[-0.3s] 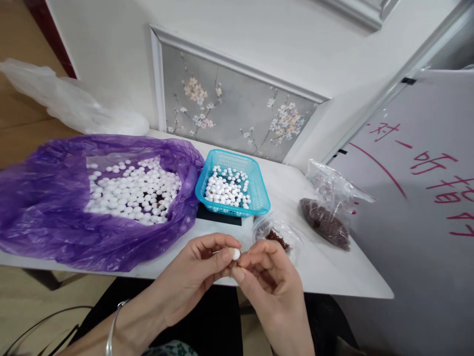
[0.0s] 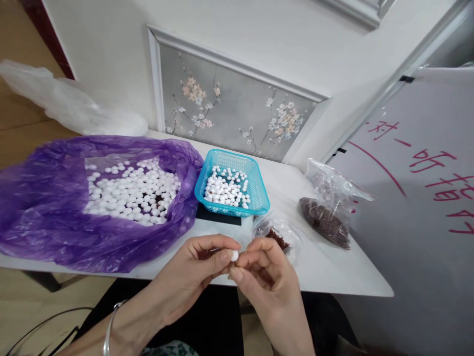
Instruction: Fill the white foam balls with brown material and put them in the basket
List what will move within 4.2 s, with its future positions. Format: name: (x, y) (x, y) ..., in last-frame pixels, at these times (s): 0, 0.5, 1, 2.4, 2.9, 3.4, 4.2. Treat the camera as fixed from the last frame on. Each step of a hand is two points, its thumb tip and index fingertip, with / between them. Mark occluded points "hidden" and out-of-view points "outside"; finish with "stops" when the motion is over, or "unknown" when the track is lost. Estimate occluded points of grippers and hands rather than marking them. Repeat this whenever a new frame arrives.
white foam ball: (234, 255) (233, 258) (231, 261) (225, 243) hidden hidden hidden
left hand: (237, 251)/(238, 251) (237, 254)/(240, 256) (235, 258)/(238, 260) (224, 241)/(226, 243) (207, 177)/(211, 162) (147, 196)/(150, 197) (235, 246)/(236, 242)
right hand: (234, 266)/(246, 260) (232, 269)/(244, 256) (231, 270)/(243, 250) (249, 250)/(247, 239) unknown

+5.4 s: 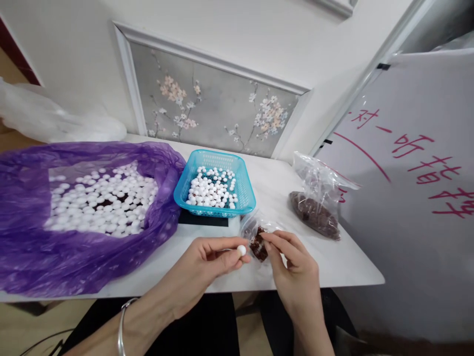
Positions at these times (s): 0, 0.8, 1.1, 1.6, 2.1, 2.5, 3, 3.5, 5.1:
white foam ball: (241, 250) (249, 262) (245, 264) (236, 267) (231, 267) (228, 267) (223, 267) (219, 267) (211, 237)
left hand: (245, 253)/(250, 245) (253, 261)/(257, 257) (249, 260)/(256, 264) (237, 264)/(246, 266) (230, 268)/(240, 281) (228, 263)/(223, 288) (225, 261)/(232, 258) (225, 267)/(224, 260) (215, 236)/(217, 233)
right hand: (269, 243)/(260, 238) (257, 271)/(257, 265) (262, 271)/(256, 261) (254, 269)/(248, 264) (243, 274)/(233, 266) (240, 279)/(232, 276) (240, 274)/(234, 286) (236, 276)/(229, 285) (224, 295)/(218, 293)

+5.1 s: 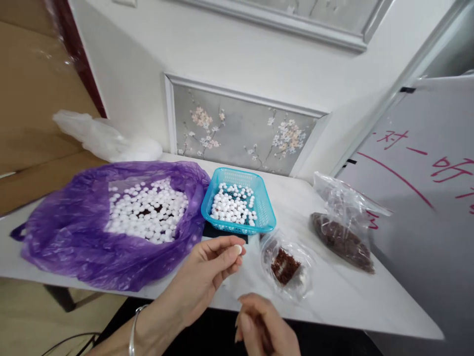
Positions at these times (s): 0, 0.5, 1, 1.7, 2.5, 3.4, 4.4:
white foam ball: hidden hidden hidden (228, 249) (272, 270) (263, 275) (257, 274)
left hand: (244, 248)/(245, 245) (175, 196)/(183, 196) unknown

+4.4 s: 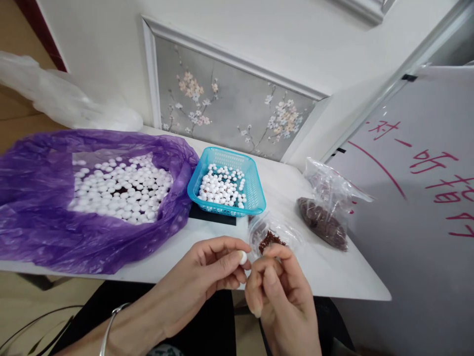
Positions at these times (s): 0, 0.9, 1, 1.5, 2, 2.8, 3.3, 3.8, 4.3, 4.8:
white foam ball: (243, 257) (237, 268) (236, 269) (237, 271) (235, 270) (234, 229) hidden hidden hidden hidden
white foam ball: hidden hidden hidden hidden hidden hidden hidden (152, 185) (239, 246) (258, 253)
left hand: (248, 253)/(252, 255) (245, 277)/(242, 268) (244, 279)/(241, 268) (244, 283)/(241, 272) (246, 281)/(240, 271) (241, 226)/(244, 223) (168, 179)/(178, 186) (149, 185)/(154, 178) (244, 245)/(245, 244) (265, 250)/(266, 252)
right hand: (269, 264)/(262, 260) (256, 270)/(249, 284) (256, 269)/(249, 284) (254, 270)/(247, 285) (245, 263)/(246, 267) (264, 269)/(261, 256) (280, 257)/(277, 250) (263, 246)/(256, 256) (276, 240)/(270, 240) (287, 241)/(278, 244)

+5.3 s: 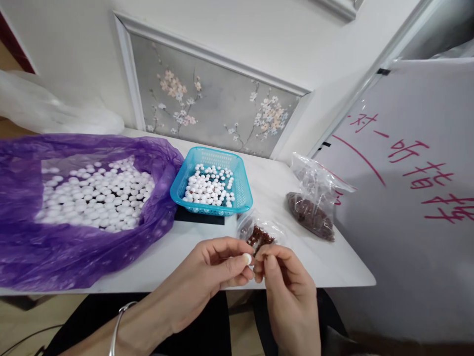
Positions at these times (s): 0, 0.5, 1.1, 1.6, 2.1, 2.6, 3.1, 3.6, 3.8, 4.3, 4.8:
white foam ball: (247, 259) hidden hidden hidden hidden (230, 269) (228, 270) (227, 274) (226, 277) (228, 274) hidden
left hand: (254, 258)/(257, 257) (251, 263)/(259, 273) (247, 259)/(256, 266) (241, 259)/(243, 272) (239, 267)/(245, 284) (233, 258)/(239, 265) (230, 267)/(231, 262) (228, 271)/(230, 270) (232, 279)/(233, 276) stops
right hand: (269, 257)/(260, 262) (259, 267)/(247, 264) (255, 267)/(240, 258) (247, 272)/(234, 259) (249, 269)/(236, 264) (243, 274)/(241, 273) (241, 277)/(235, 288) (237, 277)/(234, 289) (238, 276)/(236, 291) (238, 274)/(236, 286) (233, 268)/(237, 269)

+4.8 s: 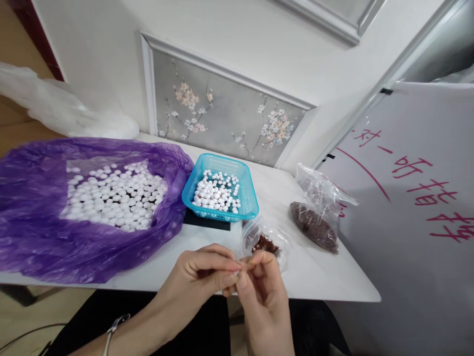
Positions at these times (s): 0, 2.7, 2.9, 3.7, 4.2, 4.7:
white foam ball: hidden (173, 246) (193, 263) (224, 275) (213, 280) (204, 267)
small brown piece: hidden hidden hidden hidden (220, 287) (207, 276)
left hand: (243, 278)/(245, 276) (180, 260)/(182, 242) (195, 273)/(199, 256) (229, 276)/(232, 274) (216, 281)/(221, 277) (209, 269)/(209, 264)
right hand: (243, 270)/(247, 272) (262, 247)/(255, 244) (244, 245)/(247, 235) (265, 249)/(264, 246) (222, 297)/(221, 292) (210, 275)/(211, 278)

